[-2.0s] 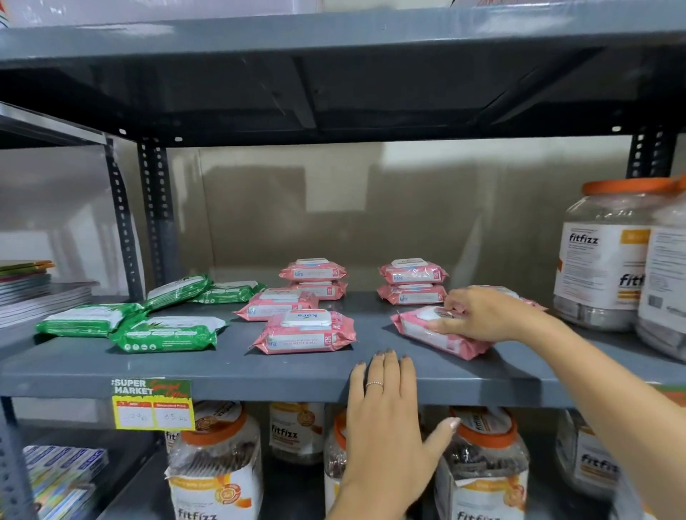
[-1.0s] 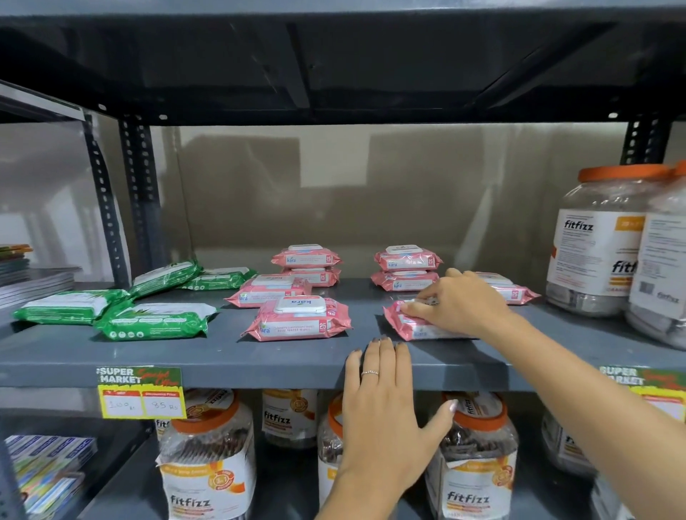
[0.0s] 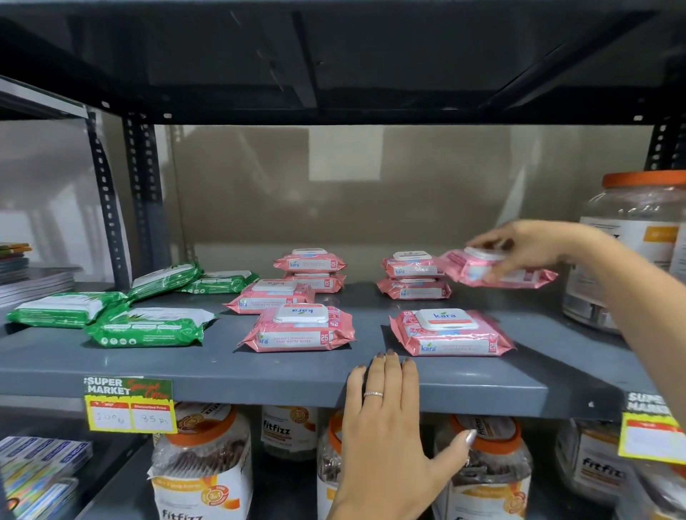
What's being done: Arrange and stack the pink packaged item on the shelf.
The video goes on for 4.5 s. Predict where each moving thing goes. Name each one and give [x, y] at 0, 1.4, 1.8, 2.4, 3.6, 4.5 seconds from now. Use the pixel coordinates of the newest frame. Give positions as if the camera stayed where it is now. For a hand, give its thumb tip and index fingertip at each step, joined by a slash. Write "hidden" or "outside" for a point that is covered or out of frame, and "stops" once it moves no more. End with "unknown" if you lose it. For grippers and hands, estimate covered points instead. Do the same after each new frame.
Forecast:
pink wipes pack: [495, 269] [449, 309] [436, 311] [464, 304] stops
left hand: [463, 425]/[401, 370] [467, 420]/[403, 369] [465, 420]/[402, 369] [340, 430]/[301, 374] [346, 438]/[304, 372] [340, 436]/[303, 373]
right hand: [484, 283]/[467, 247] [447, 301]/[423, 291] [408, 283]/[462, 296] [302, 304]/[293, 283] [304, 323]/[294, 306] [257, 290]/[271, 269]

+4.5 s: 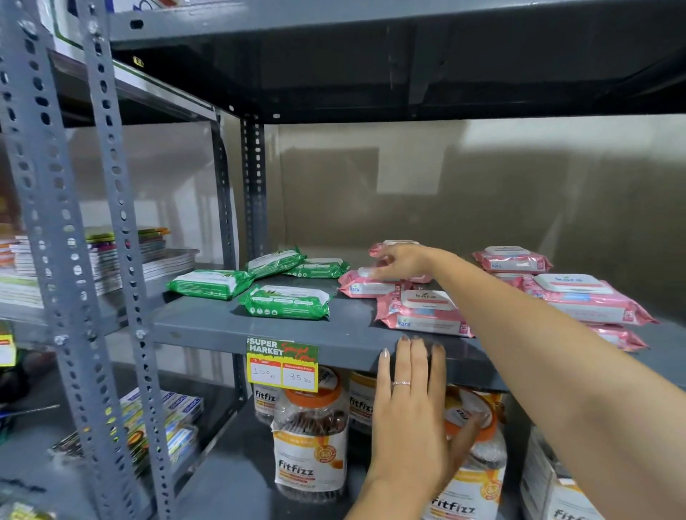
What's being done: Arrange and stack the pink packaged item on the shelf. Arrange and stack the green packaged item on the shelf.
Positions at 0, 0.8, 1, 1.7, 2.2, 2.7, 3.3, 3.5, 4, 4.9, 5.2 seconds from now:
pink wipes pack: [371, 283] [426, 287] [425, 286] [429, 289] [440, 291] [408, 279] stops
green wipes pack: [210, 284] [210, 284] [210, 284] [210, 284] [210, 284] [210, 284] [210, 284] [210, 284] [210, 284] [274, 284] [273, 285]
left hand: [473, 410]/[427, 351] [476, 413]/[427, 352] [479, 404]/[427, 353] [480, 404]/[430, 351] [474, 405]/[420, 353] [404, 378]/[368, 326] [323, 370]/[300, 337] [323, 374]/[300, 335] [324, 381]/[299, 344] [326, 377]/[303, 335] [326, 378]/[301, 334]
right hand: [370, 275]/[375, 257] [416, 291]/[395, 269] [422, 275]/[405, 265] [426, 263]/[413, 256] [398, 271]/[396, 262] [380, 254]/[392, 222] [278, 301]/[285, 284] [278, 305]/[283, 290] [223, 277]/[240, 258] [277, 296]/[275, 270] [277, 280]/[269, 270]

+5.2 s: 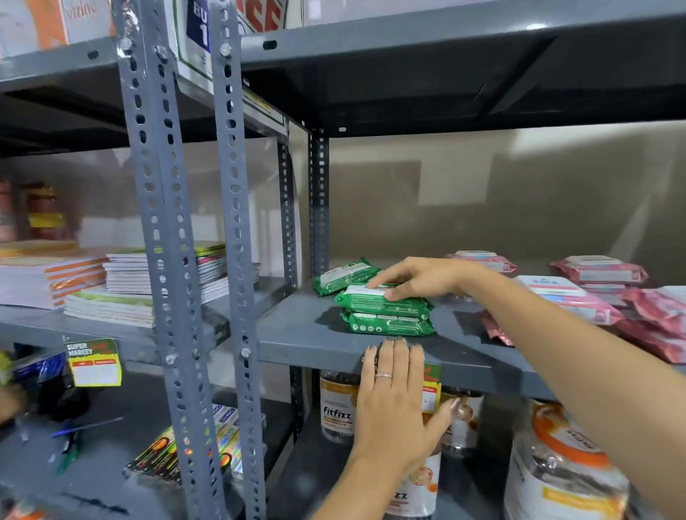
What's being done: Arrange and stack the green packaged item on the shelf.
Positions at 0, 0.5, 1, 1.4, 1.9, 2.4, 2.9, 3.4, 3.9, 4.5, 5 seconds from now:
green wipes pack: [345, 277] [345, 277] [345, 277] [345, 277] [342, 277] [380, 256] [389, 268] [380, 268] stops
left hand: [448, 398]/[409, 351] [451, 395]/[408, 351] [451, 399]/[411, 351] [412, 376]/[394, 341] [388, 368]/[379, 342] stops
right hand: [383, 295]/[366, 285] [384, 290]/[366, 287] [398, 301]/[376, 288] [374, 293]/[378, 287] [347, 282]/[334, 255] [373, 268]/[367, 248] [395, 266]/[380, 261] [388, 260]/[378, 260] [402, 262]/[383, 259] [373, 263]/[389, 253] [352, 295]/[353, 267]

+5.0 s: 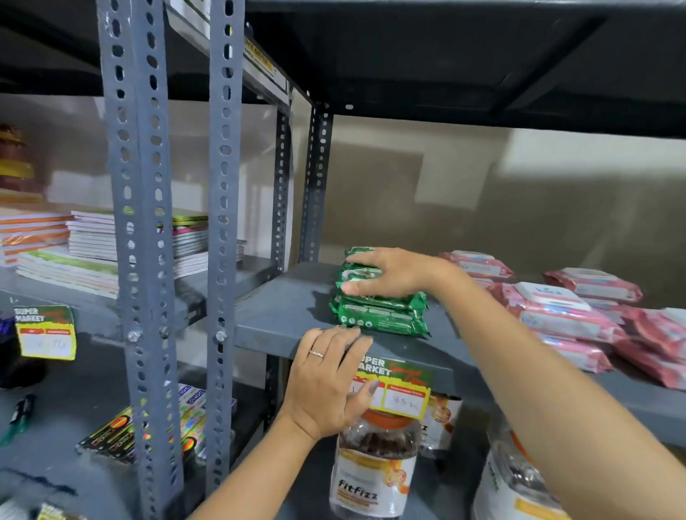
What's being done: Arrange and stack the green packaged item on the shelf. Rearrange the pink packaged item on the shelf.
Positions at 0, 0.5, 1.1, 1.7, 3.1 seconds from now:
pink wipes pack: [656, 363] [656, 363] [656, 363] [656, 363] outside
pink wipes pack: [659, 330] [659, 330] [659, 330] [659, 330] outside
pink wipes pack: [568, 352] [568, 352] [568, 352] [536, 346] [549, 348]
pink wipes pack: [557, 312] [557, 312] [557, 312] [533, 307] [555, 310]
left hand: [376, 369]/[366, 335] [372, 372]/[361, 338] [393, 381]/[383, 340] [538, 431]/[501, 372] [540, 420]/[514, 376]
right hand: [344, 285]/[347, 255] [344, 306]/[352, 266] [430, 283]/[441, 230] [499, 328]/[525, 281] [626, 331]/[654, 304]

